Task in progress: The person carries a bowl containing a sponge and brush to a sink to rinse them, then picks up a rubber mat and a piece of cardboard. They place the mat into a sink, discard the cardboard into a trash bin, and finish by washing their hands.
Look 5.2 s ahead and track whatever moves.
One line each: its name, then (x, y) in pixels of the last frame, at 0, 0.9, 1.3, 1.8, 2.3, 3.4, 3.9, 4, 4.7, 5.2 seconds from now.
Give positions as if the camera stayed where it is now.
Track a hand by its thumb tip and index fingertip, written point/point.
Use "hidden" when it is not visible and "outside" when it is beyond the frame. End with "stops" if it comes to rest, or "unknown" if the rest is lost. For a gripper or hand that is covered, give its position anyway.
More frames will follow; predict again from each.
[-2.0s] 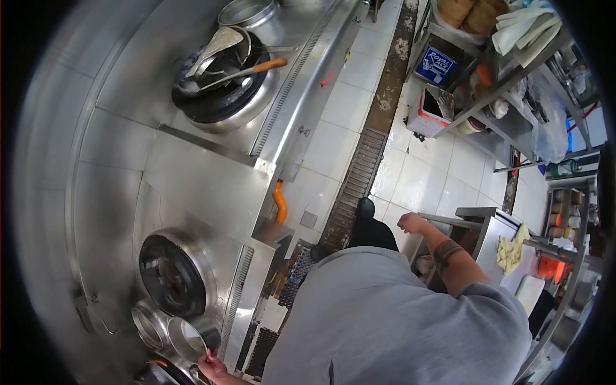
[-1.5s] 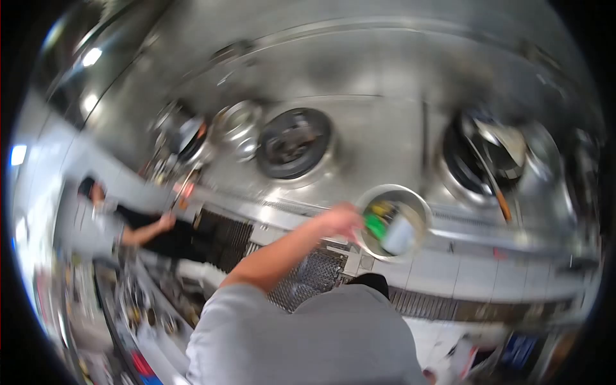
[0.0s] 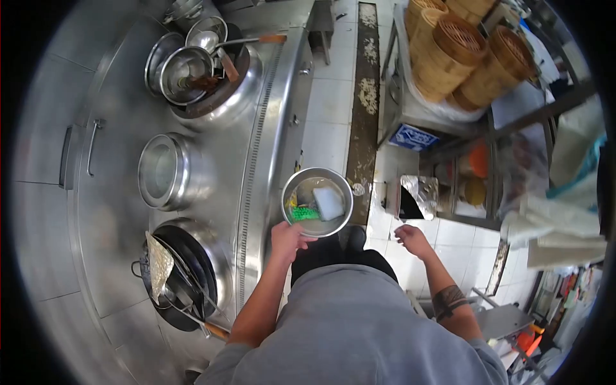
steel bowl with scrubbers: (317, 202) (358, 51) (366, 27) outside outside outside outside outside outside outside
pale blue sponge: (328, 202) (362, 55) (369, 31) outside (397, 1) outside outside outside outside outside
left hand: (300, 224)/(300, 223) (312, 12)/(313, 13) (301, 8)/(296, 14) outside outside outside outside outside outside outside
right hand: (398, 229)/(396, 231) (367, 63)/(368, 64) (370, 34)/(372, 36) outside/(378, 1) (400, 1)/(400, 2) outside outside outside outside outside

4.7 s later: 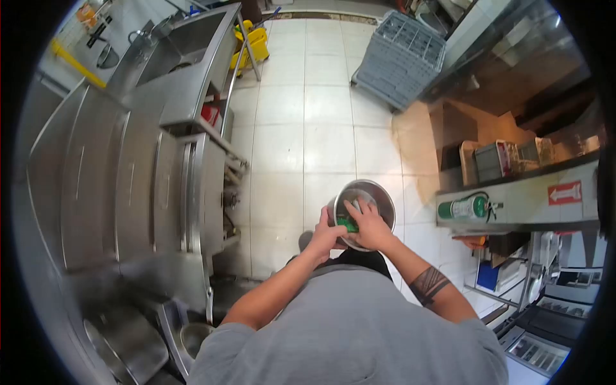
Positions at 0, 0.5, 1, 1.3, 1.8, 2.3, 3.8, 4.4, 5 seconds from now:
steel bowl with scrubbers: (365, 212) (339, 67) (332, 4) outside outside outside outside outside outside
pale blue sponge: (361, 204) (340, 64) (325, 4) outside outside outside hidden hidden outside
left hand: (345, 230)/(332, 206) (323, 81)/(316, 76) (320, 11)/(320, 13) outside outside outside outside outside outside
right hand: (346, 233)/(347, 201) (322, 95)/(315, 79) (326, 22)/(319, 19) (336, 0)/outside outside outside outside outside outside

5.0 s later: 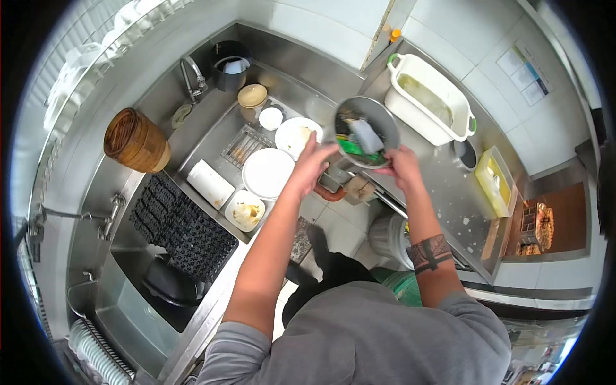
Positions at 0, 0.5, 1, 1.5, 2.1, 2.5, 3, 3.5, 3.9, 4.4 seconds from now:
steel bowl with scrubbers: (366, 132) (396, 146) stops
clear bag of white powder: hidden hidden hidden hidden (175, 354) (175, 356) outside outside (330, 355) (458, 166)
pale blue sponge: (366, 135) hidden hidden hidden hidden hidden hidden hidden (405, 151) (405, 151)
left hand: (330, 150)/(316, 134) (265, 349)/(264, 345) (269, 377)/(267, 372) outside outside outside outside outside (324, 365)/(326, 361) (442, 130)/(434, 129)
right hand: (384, 149)/(383, 147) (393, 164)/(396, 158) (294, 285)/(295, 289) (231, 368)/(234, 365) (185, 358)/(192, 357) (178, 350)/(177, 349) outside outside (322, 332)/(316, 328) (459, 171)/(446, 164)

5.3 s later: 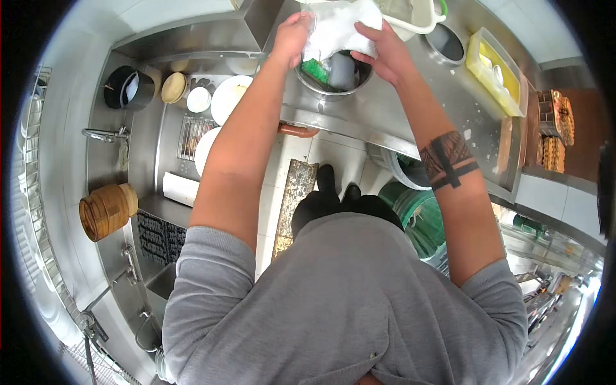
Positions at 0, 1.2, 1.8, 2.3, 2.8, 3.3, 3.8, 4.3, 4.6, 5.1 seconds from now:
clear bag of white powder: (339, 28) (360, 28) (362, 20) (355, 22) (354, 26) (351, 25) (355, 28) (418, 54) (326, 324) (282, 379)
left hand: (309, 11)/(316, 12) (340, 19)/(331, 12) (359, 23)/(330, 6) (347, 25)/(324, 8) (314, 14)/(321, 16) (311, 22)/(313, 19) (314, 18)/(320, 15) (379, 3)/(357, 4) (266, 281)/(267, 278) (278, 374)/(273, 375)
right hand: (357, 21)/(361, 14) (353, 30)/(351, 24) (359, 17)/(350, 11) (351, 19)/(343, 13) (359, 17)/(351, 13) (356, 22)/(353, 17) (363, 29)/(359, 23) (386, 88)/(380, 72) (338, 208)/(346, 160) (276, 367)/(273, 360)

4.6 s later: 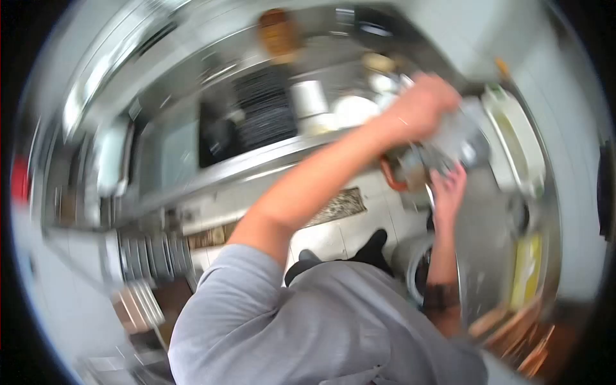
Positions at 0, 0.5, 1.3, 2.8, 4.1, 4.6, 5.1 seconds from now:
steel bowl with scrubbers: (466, 149) (466, 149) (466, 149) (466, 149) (449, 93) (365, 61) (347, 76)
clear bag of white powder: (452, 135) (185, 238) (173, 263) hidden hidden hidden hidden
pale blue sponge: hidden hidden hidden hidden (448, 101) (369, 69) (351, 80)
left hand: (432, 111)/(448, 104) (185, 236)/(182, 230) (211, 336)/(214, 338) (234, 291)/(236, 291) (343, 75)/(342, 73) (338, 51)/(338, 51) (348, 47)/(349, 48)
right hand: (432, 171)/(454, 162) (193, 232)/(200, 227) (170, 256)/(173, 255) (348, 223)/(346, 224) (462, 112)/(462, 113) (378, 69)/(378, 70) (360, 81)/(360, 80)

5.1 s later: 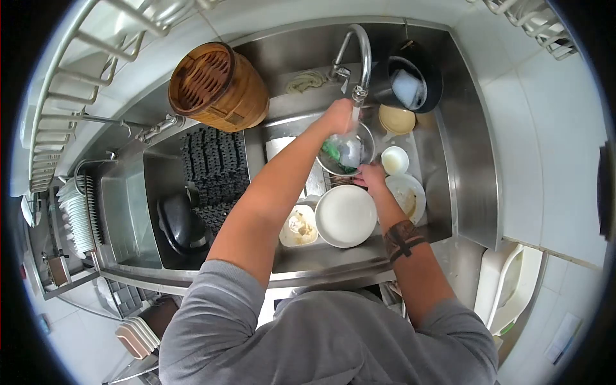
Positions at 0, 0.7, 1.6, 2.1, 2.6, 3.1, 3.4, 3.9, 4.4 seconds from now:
pale blue sponge: (351, 153) hidden hidden (353, 150) (349, 153) (354, 167) (350, 162) (347, 157) (347, 157)
left hand: (356, 117)/(358, 114) (342, 103)/(356, 102) (347, 118)/(364, 121) (352, 123)/(347, 123) (335, 139)/(333, 141) (348, 128)/(342, 125) (365, 126)/(367, 131) (359, 172)/(372, 175) (226, 287)/(223, 295)
right hand: (364, 163)/(363, 160) (336, 97)/(330, 96) (334, 93)/(328, 94) (317, 159)/(311, 156) (356, 148)/(353, 144) (315, 179)/(313, 175) (329, 142)/(328, 140) (329, 110)/(329, 112) (416, 197)/(415, 192)

